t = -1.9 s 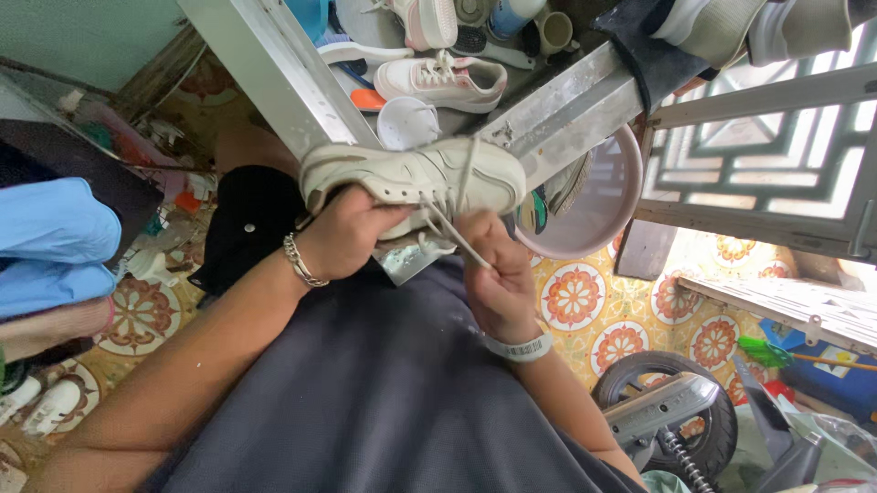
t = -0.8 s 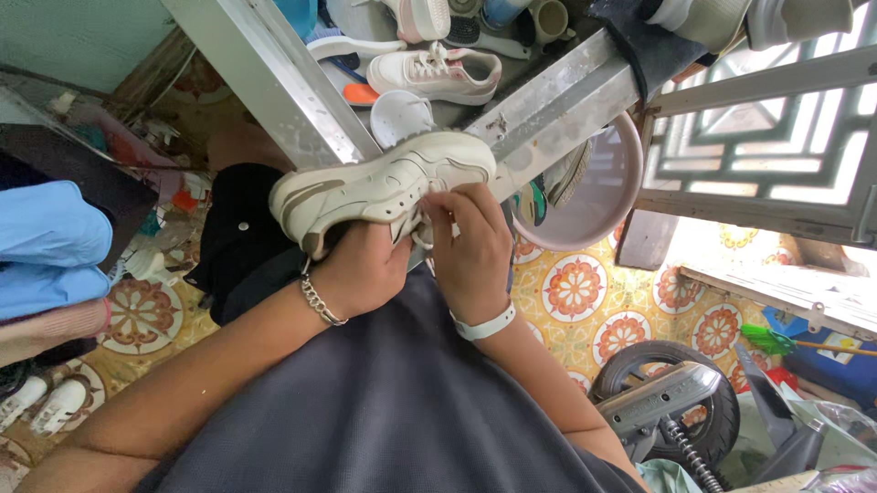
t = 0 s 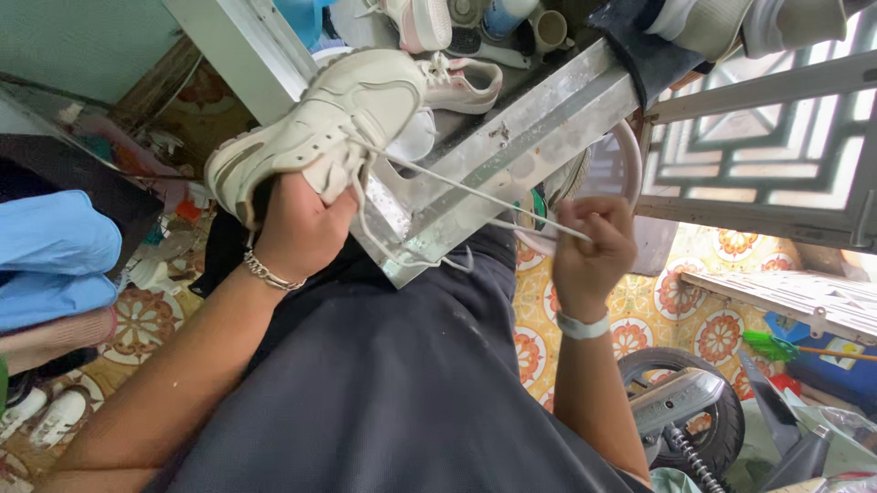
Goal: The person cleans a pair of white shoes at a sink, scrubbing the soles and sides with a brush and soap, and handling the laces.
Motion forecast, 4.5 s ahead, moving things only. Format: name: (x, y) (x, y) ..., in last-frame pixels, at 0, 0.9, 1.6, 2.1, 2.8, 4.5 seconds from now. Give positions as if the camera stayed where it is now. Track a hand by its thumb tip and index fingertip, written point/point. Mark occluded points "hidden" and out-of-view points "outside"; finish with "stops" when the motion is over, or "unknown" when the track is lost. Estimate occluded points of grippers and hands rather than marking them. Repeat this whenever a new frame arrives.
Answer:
cream sneaker with brown trim: (322, 130) (368, 170) (377, 185) (378, 174) (369, 174) (353, 148)
white shoelace: (466, 192) (412, 217) (442, 223) (462, 241) (430, 205) (541, 197)
left hand: (362, 178)/(364, 152) (407, 238)/(415, 210) (408, 235)/(420, 217) (408, 221)/(419, 213) (408, 217)/(417, 201) (372, 178)/(382, 156)
right hand: (562, 204)/(572, 238) (423, 221)/(429, 211) (460, 215)/(445, 213) (554, 301)/(570, 266) (423, 195)/(432, 192) (745, 241)/(719, 222)

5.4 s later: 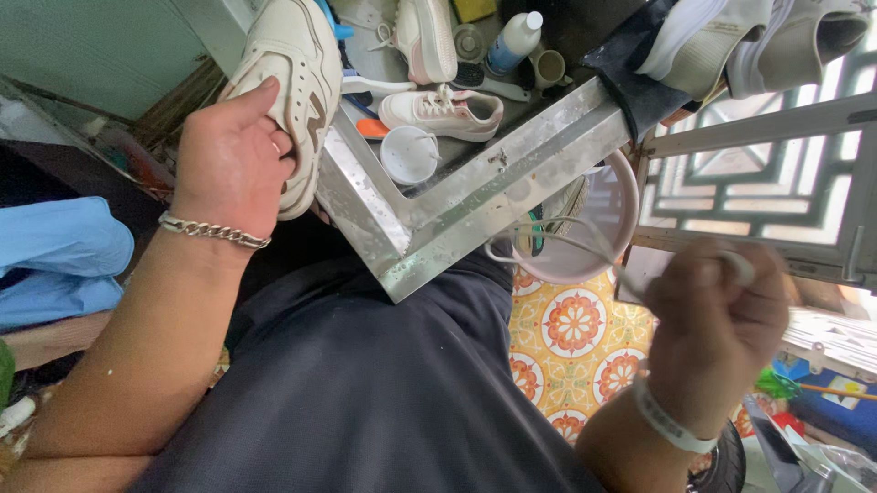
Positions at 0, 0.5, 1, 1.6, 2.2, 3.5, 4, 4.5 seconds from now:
cream sneaker with brown trim: (290, 96) (272, 103) (258, 95) (258, 95) (258, 95) (226, 39) (310, 125) (340, 168)
white shoelace: (589, 244) (311, 386) (342, 211) (489, 189) (437, 187) (338, 87) hidden hidden
white scrub brush with blue bristles: (373, 86) (373, 86) (373, 86) (373, 86) (373, 86) hidden hidden (411, 165)
left hand: (267, 88)/(301, 78) (256, 118)/(296, 121) (229, 141)/(269, 119) (400, 220)/(398, 242) (293, 179)/(294, 171) (244, 89)/(274, 88) (290, 133)/(325, 138) (327, 161)/(366, 152)
right hand: (698, 267)/(717, 282) (434, 247)/(458, 252) (383, 307)/(411, 294) (719, 176)/(701, 115) (481, 161)/(467, 158) (382, 60)/(379, 50) (403, 163)/(403, 160) (432, 207)/(429, 165)

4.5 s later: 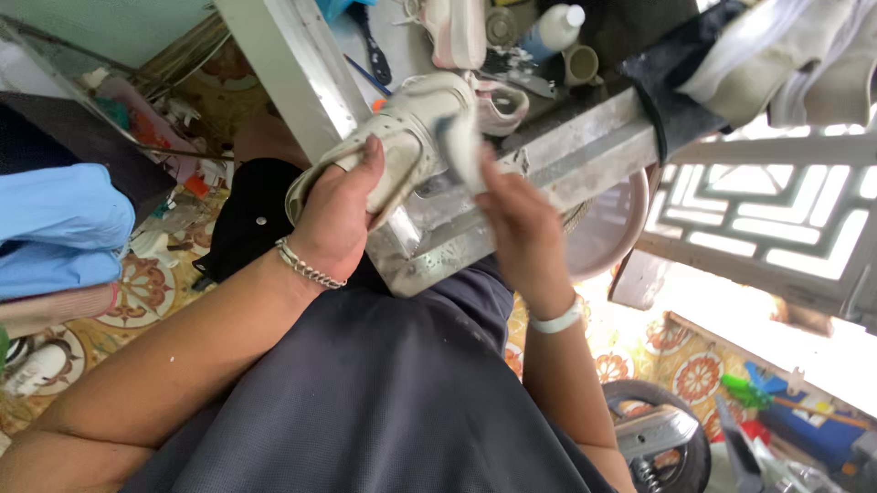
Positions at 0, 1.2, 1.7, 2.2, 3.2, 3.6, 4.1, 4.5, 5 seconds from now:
cream sneaker with brown trim: (391, 148) (419, 159) (424, 169) (423, 172) (436, 166) (449, 162) (455, 163) (448, 166) (444, 168)
white scrub brush with blue bristles: (469, 153) (426, 195) (410, 217) (424, 206) (484, 183) (435, 200) (520, 153) (474, 161) (495, 153)
left hand: (372, 136)/(410, 131) (415, 205)/(437, 186) (416, 214)/(434, 191) (417, 222)/(436, 192) (398, 153)/(444, 154) (399, 149)/(442, 152) (409, 149)/(451, 147) (420, 147)/(458, 146) (427, 166)/(454, 156)
right hand: (476, 199)/(482, 154) (446, 230)/(446, 188) (431, 259)/(430, 218) (457, 246)/(444, 203) (498, 213)/(501, 174) (462, 242)/(462, 202) (522, 186)/(539, 150) (482, 210)/(494, 173) (500, 198)/(519, 161)

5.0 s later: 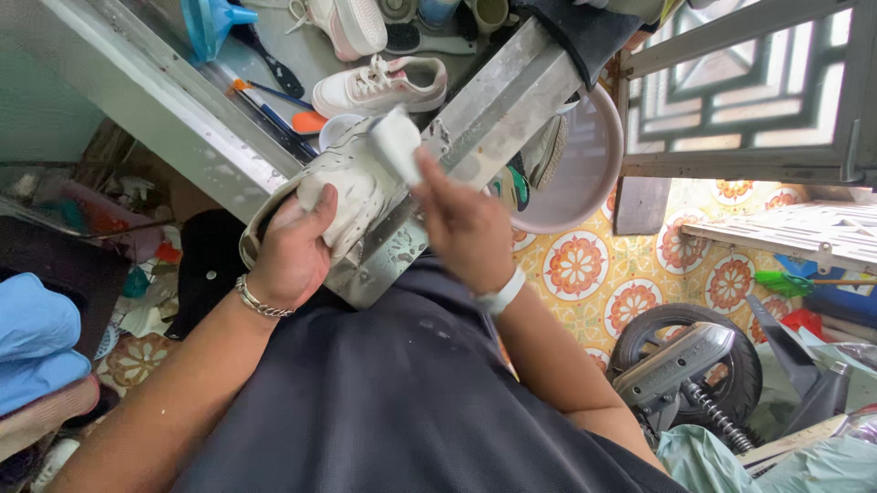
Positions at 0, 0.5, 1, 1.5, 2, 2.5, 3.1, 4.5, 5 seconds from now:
cream sneaker with brown trim: (333, 192) (318, 169) (297, 136) (308, 166) (198, 96) (250, 73) (374, 102) (380, 107) (409, 118)
white scrub brush with blue bristles: (403, 151) (469, 150) (412, 165) (391, 141) hidden hidden hidden (408, 177) (461, 155)
left hand: (330, 189)/(362, 166) (288, 190)/(316, 159) (191, 174)/(308, 131) (239, 163)/(309, 138) (111, 84)/(240, 55) (168, 56)/(268, 40) (313, 74)/(389, 76) (330, 54)/(392, 62) (384, 78)/(419, 88)
right hand: (419, 195)/(421, 154) (467, 193)/(495, 155) (353, 233)/(372, 196) (381, 233)/(356, 177) (355, 143)/(360, 139) (400, 132)/(388, 130) (393, 141)/(398, 126) (422, 192)/(426, 181) (462, 174)/(466, 157)

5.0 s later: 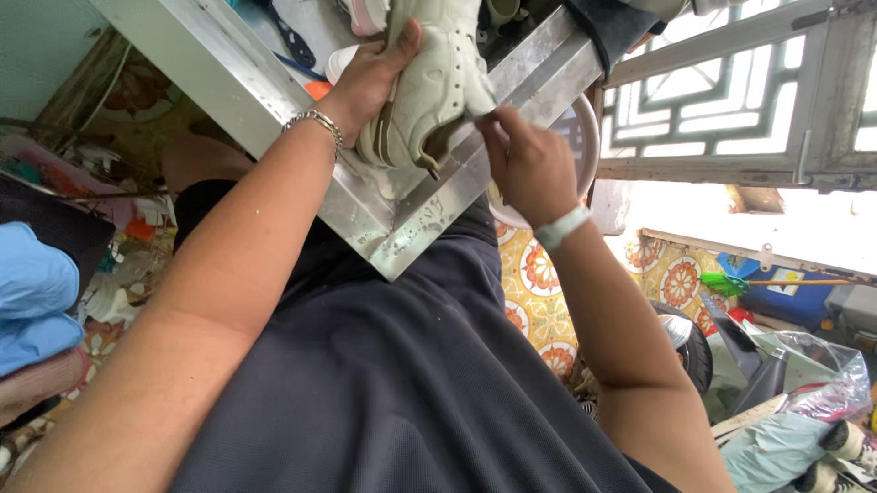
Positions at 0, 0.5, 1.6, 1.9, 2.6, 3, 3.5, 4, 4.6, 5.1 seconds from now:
white scrub brush with blue bristles: (477, 120) (462, 126) (440, 147) (437, 149) (472, 121) (442, 149) (482, 105) (442, 138) (463, 116) (443, 142)
left hand: (414, 30)/(435, 55) (408, 25)/(426, 39) (418, 37)/(432, 49) (420, 34)/(432, 46) (415, 50)/(427, 57) (415, 36)/(435, 52) (414, 25)/(418, 35) (418, 20)/(427, 35) (418, 19)/(426, 31) (422, 28)/(432, 44)
right hand: (477, 139)/(481, 123) (480, 110)/(478, 109) (458, 157)/(462, 141) (459, 158)/(462, 137) (470, 149)/(475, 132) (456, 170)/(458, 151) (478, 135)/(484, 117) (464, 156)/(464, 133) (481, 121)/(475, 101) (464, 162)/(459, 143)

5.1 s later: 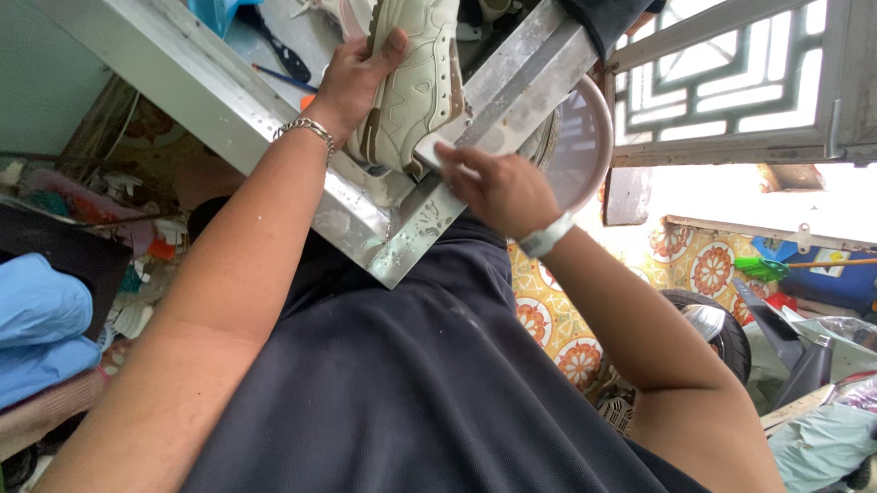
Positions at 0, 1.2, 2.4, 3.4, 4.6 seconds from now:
cream sneaker with brown trim: (411, 82) (251, 28) (400, 78) (392, 72) (387, 63)
white scrub brush with blue bristles: (433, 151) hidden (461, 91) (419, 138) (438, 97)
left hand: (400, 41)/(415, 54) outside (393, 52)/(401, 55) (387, 41)/(392, 46) (377, 31)/(392, 59)
right hand: (456, 169)/(449, 151) (377, 122)/(377, 116) (487, 124)/(469, 110) (435, 136)/(434, 161) (462, 138)/(452, 101)

